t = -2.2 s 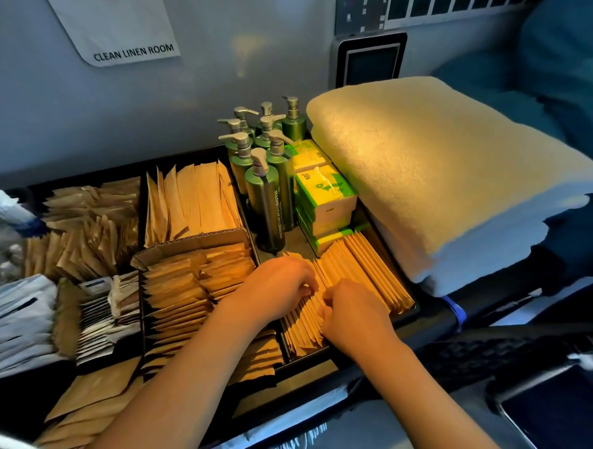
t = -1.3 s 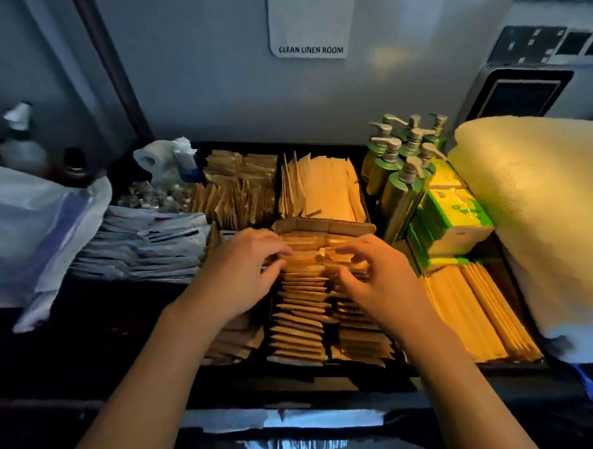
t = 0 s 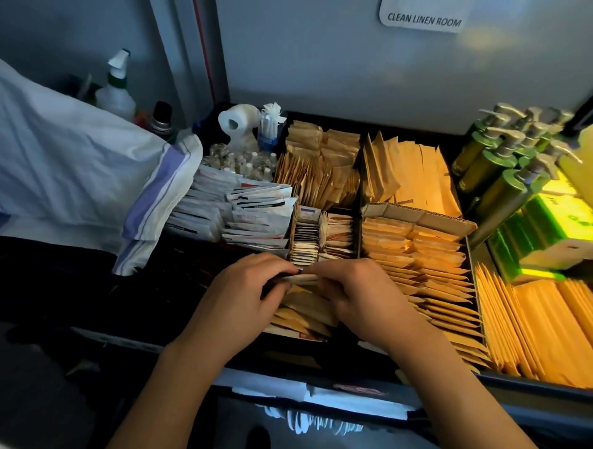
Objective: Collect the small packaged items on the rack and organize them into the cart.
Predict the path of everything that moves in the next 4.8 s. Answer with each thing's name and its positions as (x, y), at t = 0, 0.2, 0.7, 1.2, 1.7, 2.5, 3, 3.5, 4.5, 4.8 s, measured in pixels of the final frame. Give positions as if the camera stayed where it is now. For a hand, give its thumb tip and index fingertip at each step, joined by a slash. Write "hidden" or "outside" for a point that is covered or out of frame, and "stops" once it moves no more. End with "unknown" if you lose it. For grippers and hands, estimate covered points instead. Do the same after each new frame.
small brown paper packet: (300, 279) (345, 260) (407, 255) (390, 260) hidden hidden hidden hidden hidden hidden
small brown paper packet: (309, 304) (309, 304) (309, 304) (309, 304) (309, 304) (290, 299) (338, 264) (432, 259) (415, 256) (413, 259)
left hand: (287, 284)/(299, 266) (328, 262)/(335, 246) (392, 250)/(405, 241) (375, 260)/(385, 255) (335, 264)/(346, 256) (277, 300)/(287, 284) (333, 265)/(336, 259) (444, 260)/(458, 246) (432, 254)/(442, 247) (428, 253)/(438, 245)
right hand: (315, 286)/(298, 273) (364, 270)/(350, 250) (428, 264)/(421, 247) (407, 263)/(394, 255) (384, 269)/(373, 258) (291, 308)/(292, 299) (372, 281)/(369, 265) (502, 272)/(498, 252) (462, 274)/(459, 263) (458, 267)/(452, 253)

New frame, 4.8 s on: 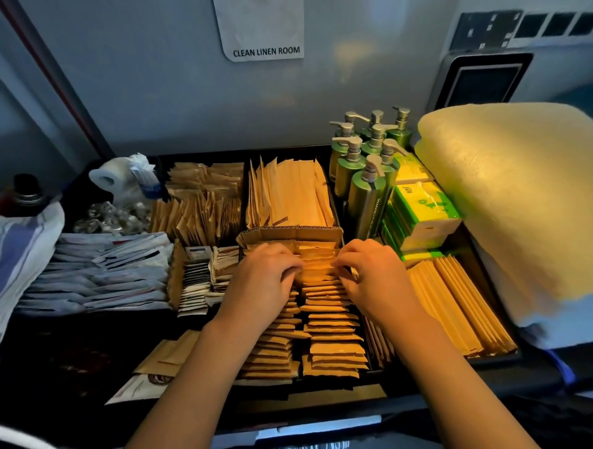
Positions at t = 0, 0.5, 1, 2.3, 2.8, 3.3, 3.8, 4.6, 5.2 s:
small brown paper packet: (184, 348) (184, 348) (149, 358) (300, 273) (326, 265) (321, 270) (319, 276) hidden hidden
small brown paper packet: (159, 361) (159, 361) (159, 361) (159, 361) (159, 361) (159, 361) (159, 361) (159, 361) (126, 363)
left hand: (298, 269)/(307, 258) (169, 322)/(176, 309) (137, 353)/(147, 341) (278, 278)/(287, 260) (304, 267)/(314, 250) (302, 273)/(311, 257) (307, 282)/(312, 273) (208, 300)/(213, 291) (128, 365)/(137, 349)
right hand: (333, 273)/(326, 261) (201, 325)/(191, 307) (164, 363)/(178, 351) (321, 279)/(313, 256) (348, 265)/(337, 252) (343, 268)/(334, 257) (335, 286)/(326, 275) (270, 296)/(259, 281) (158, 369)/(172, 359)

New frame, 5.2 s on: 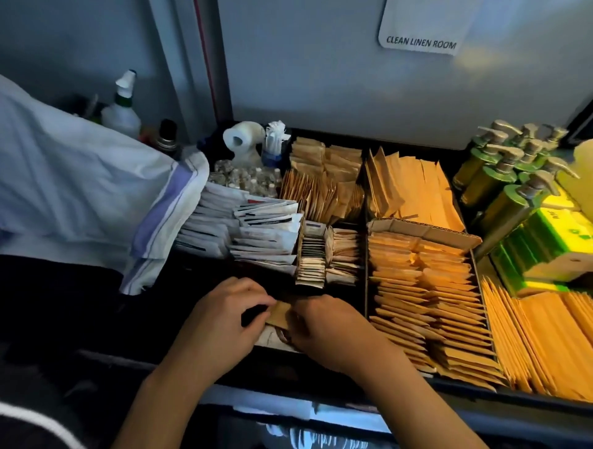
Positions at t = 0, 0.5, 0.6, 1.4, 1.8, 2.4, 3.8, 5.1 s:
small brown paper packet: (280, 315) (330, 291) (364, 286) (539, 327) (523, 328) (498, 323) hidden hidden
white and red coffee sachet: (278, 338) (278, 338) (278, 338) (278, 338) (278, 338) (278, 338) (286, 325) (298, 228)
left hand: (267, 317)/(278, 304) (299, 291)/(307, 276) (318, 284)/(327, 268) (475, 329)/(488, 314) (475, 330)/(477, 315) (454, 323)/(455, 317) (265, 311)/(279, 305) (267, 225)/(267, 215)
right hand: (288, 328)/(296, 322) (340, 296)/(328, 285) (369, 294)/(358, 277) (506, 346)/(486, 315) (493, 341)/(480, 324) (473, 334)/(469, 323) (297, 323)/(295, 297) (318, 229)/(311, 221)

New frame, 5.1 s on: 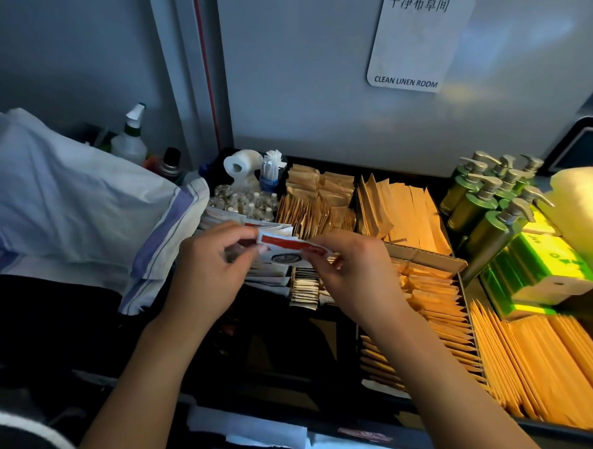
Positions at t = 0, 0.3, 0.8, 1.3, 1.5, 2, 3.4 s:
white and red coffee sachet: (290, 252) (263, 245) (259, 242) (260, 250) (259, 251) (260, 258) (268, 252)
left hand: (261, 248)/(261, 239) (241, 247)/(241, 243) (245, 245)/(244, 246) (247, 249)/(254, 244) (251, 256)/(254, 242) (233, 257)/(249, 262) (244, 255)/(254, 244)
right hand: (309, 252)/(303, 245) (283, 244)/(280, 241) (280, 243)/(275, 237) (279, 250)/(271, 246) (279, 250)/(272, 246) (278, 257)/(268, 263) (299, 260)/(285, 249)

